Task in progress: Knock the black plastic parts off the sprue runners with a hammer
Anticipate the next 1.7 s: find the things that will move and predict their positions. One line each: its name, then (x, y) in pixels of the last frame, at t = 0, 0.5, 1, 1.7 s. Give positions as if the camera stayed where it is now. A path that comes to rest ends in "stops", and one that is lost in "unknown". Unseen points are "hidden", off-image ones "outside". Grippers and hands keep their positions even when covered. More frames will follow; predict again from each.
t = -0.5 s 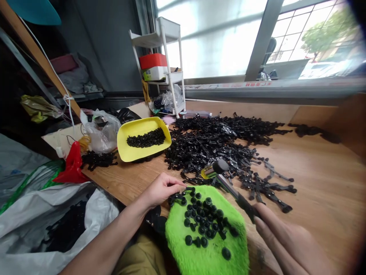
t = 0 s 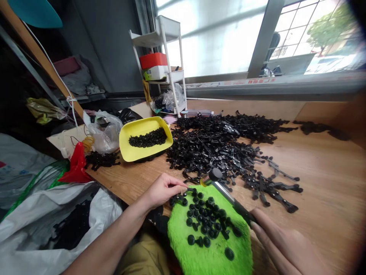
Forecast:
hammer with yellow and black head: (232, 199) (226, 199) (220, 198) (227, 191)

